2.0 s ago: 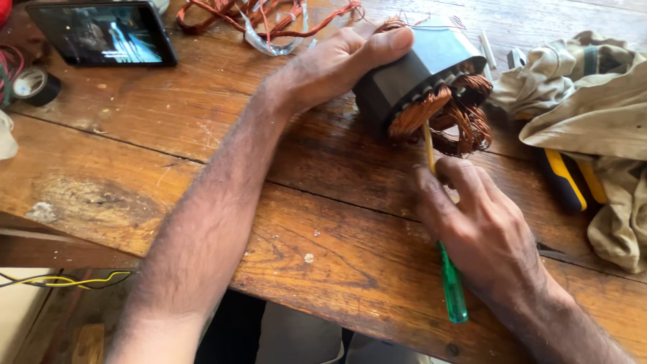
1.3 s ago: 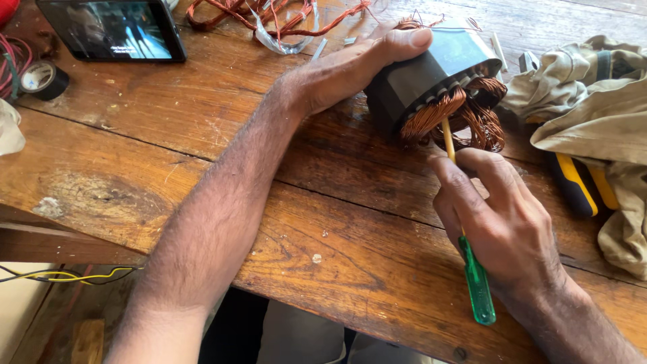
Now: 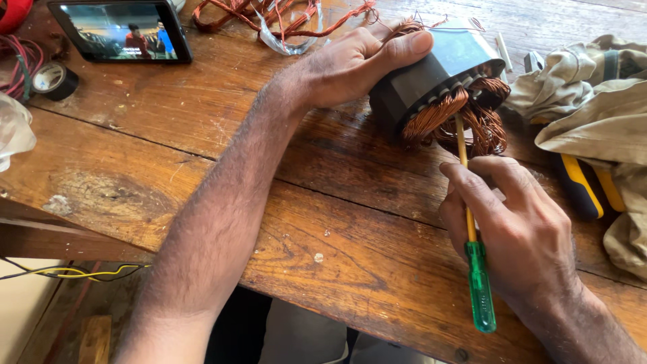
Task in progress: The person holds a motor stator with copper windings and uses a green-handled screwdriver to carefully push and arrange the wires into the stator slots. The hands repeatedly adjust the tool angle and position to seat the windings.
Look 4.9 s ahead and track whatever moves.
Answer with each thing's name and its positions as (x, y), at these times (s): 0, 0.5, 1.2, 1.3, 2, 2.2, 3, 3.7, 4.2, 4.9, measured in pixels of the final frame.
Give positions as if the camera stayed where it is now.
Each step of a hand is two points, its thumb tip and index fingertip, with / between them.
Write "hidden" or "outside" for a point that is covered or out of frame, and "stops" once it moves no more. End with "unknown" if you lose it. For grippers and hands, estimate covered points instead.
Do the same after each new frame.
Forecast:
green-handled screwdriver: (471, 231) (460, 235) (460, 238) (460, 239) (479, 239) (475, 238) (458, 242) (489, 251) (510, 266) (471, 251)
motor stator with copper windings: (440, 84) (435, 84) (434, 86) (433, 86) (448, 83) (447, 82) (442, 81) (461, 80) (467, 83) (450, 81)
left hand: (425, 48)/(419, 30) (415, 38)/(407, 73) (406, 42)/(407, 75) (405, 41)/(410, 71) (420, 44)/(427, 56) (420, 40)/(425, 55) (426, 29)/(428, 49) (447, 23)/(441, 27) (464, 31)/(449, 14) (432, 38)/(420, 42)
right hand: (454, 205)/(451, 170) (439, 208)/(439, 176) (437, 211)/(437, 178) (438, 211)/(438, 179) (451, 207)/(452, 179) (456, 196)/(455, 168) (450, 196)/(450, 168) (478, 195)/(486, 168) (484, 222)/(498, 192) (451, 215)/(458, 185)

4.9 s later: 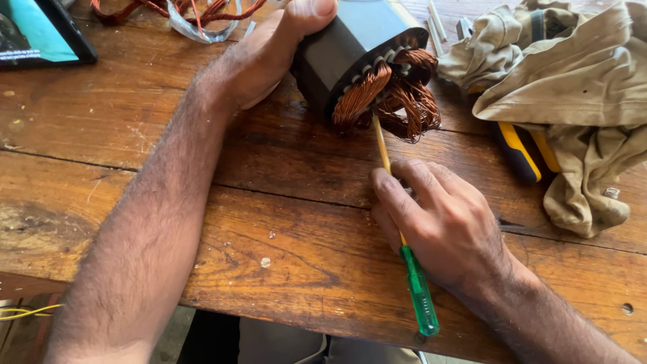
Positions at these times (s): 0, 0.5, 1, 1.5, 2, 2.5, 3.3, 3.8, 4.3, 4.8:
right hand: (382, 205)/(382, 173) (390, 204)/(387, 176) (384, 209)/(384, 178) (393, 204)/(387, 171) (385, 211)/(378, 179) (382, 209)/(379, 181) (377, 214)/(374, 183) (379, 207)/(381, 181) (381, 209)/(382, 180) (382, 208)/(382, 175)

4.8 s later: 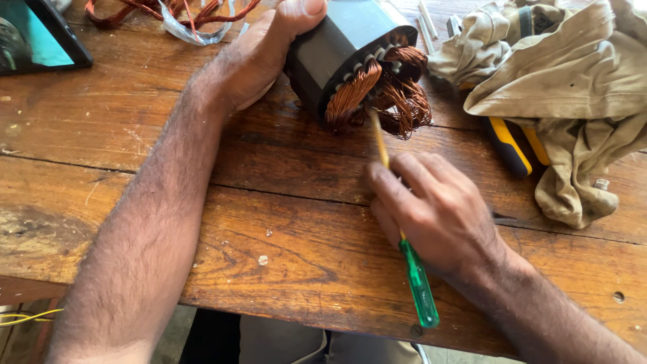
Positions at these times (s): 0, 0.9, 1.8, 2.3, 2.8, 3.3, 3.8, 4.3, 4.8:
green-handled screwdriver: (402, 237) (410, 226) (394, 241) (399, 236) (403, 229) (398, 230) (407, 206) (399, 217) (395, 224)
right hand: (376, 201)/(374, 168) (382, 195)/(374, 164) (371, 210)/(366, 179) (373, 204)/(372, 176) (379, 196)/(376, 163) (373, 201)/(369, 170) (374, 173)/(367, 148) (371, 179)/(368, 153) (371, 195)/(366, 161)

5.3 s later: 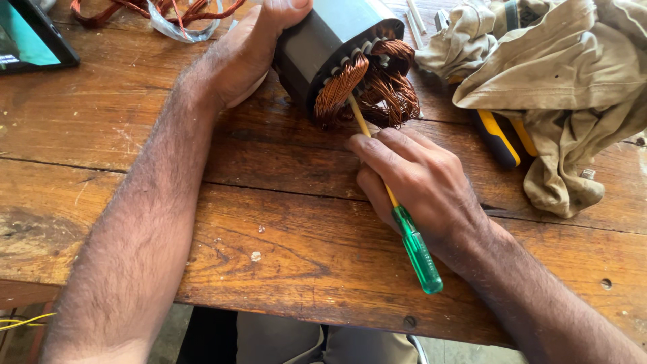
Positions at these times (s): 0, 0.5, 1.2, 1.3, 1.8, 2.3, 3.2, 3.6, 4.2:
green-handled screwdriver: (393, 199) (385, 208) (398, 203) (396, 206) (384, 210) (382, 211) (389, 220) (384, 228) (392, 226)
left hand: (300, 6)/(309, 4) (297, 9)/(309, 8) (298, 2)/(312, 17) outside/(315, 21) (295, 9)/(308, 12) outside/(321, 13) (292, 7)/(314, 12) (286, 6)/(313, 21) (285, 8)/(315, 23)
right hand: (364, 170)/(355, 143) (359, 177)/(356, 148) (373, 162)/(369, 133) (371, 168)/(366, 141) (365, 175)/(361, 142) (367, 176)/(361, 138) (363, 191)/(364, 158) (375, 191)/(360, 157) (372, 197)/(356, 157)

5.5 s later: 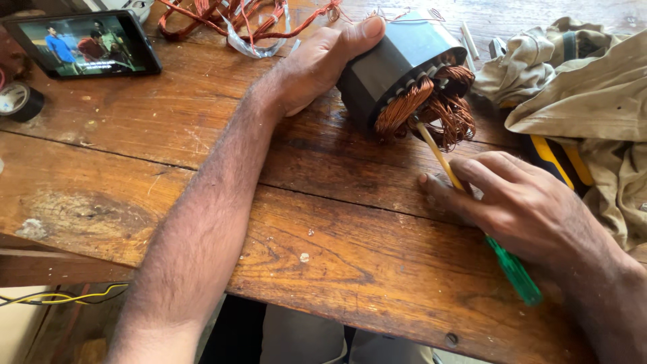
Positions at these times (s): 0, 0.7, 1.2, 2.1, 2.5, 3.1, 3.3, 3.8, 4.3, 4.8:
green-handled screwdriver: (487, 236) (470, 235) (476, 228) (461, 216) (467, 209) (485, 224) (474, 227) (459, 228) stops
left hand: (377, 28)/(382, 38) (375, 31)/(383, 54) (378, 39)/(379, 39) (383, 36)/(390, 34) (394, 22)/(395, 28) (382, 42)/(380, 41) (388, 30)/(390, 36) (389, 24)/(393, 35) (383, 25)/(389, 51) (386, 20)/(395, 34)
right hand: (472, 201)/(425, 180) (436, 208)/(425, 184) (435, 201)/(430, 178) (435, 181)/(428, 156) (437, 174)/(428, 146) (450, 184)/(448, 160) (441, 194)/(442, 166) (428, 197)/(428, 174) stops

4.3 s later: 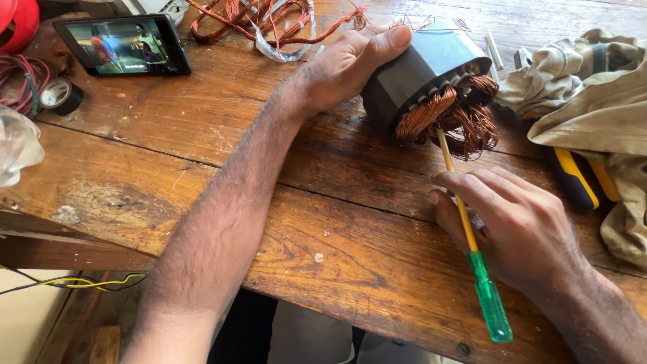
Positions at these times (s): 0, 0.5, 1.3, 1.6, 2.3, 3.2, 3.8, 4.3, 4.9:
green-handled screwdriver: (471, 238) (473, 240) (474, 238) (478, 238) (475, 238) (471, 246) (470, 246) (487, 246) (498, 251)
left hand: (405, 33)/(409, 59) (407, 29)/(415, 42) (406, 26)/(410, 56) (404, 26)/(410, 57) (403, 24)/(408, 56) (402, 28)/(406, 59) (401, 29)/(405, 59) (402, 24)/(405, 58) (403, 31)/(399, 57)
right hand: (441, 207)/(442, 183) (445, 206)/(444, 183) (444, 209)/(443, 180) (445, 210)/(443, 178) (440, 207)/(441, 179) (430, 210)/(442, 192) (429, 211)/(442, 194) (439, 203)/(446, 194) (458, 206)/(454, 178)

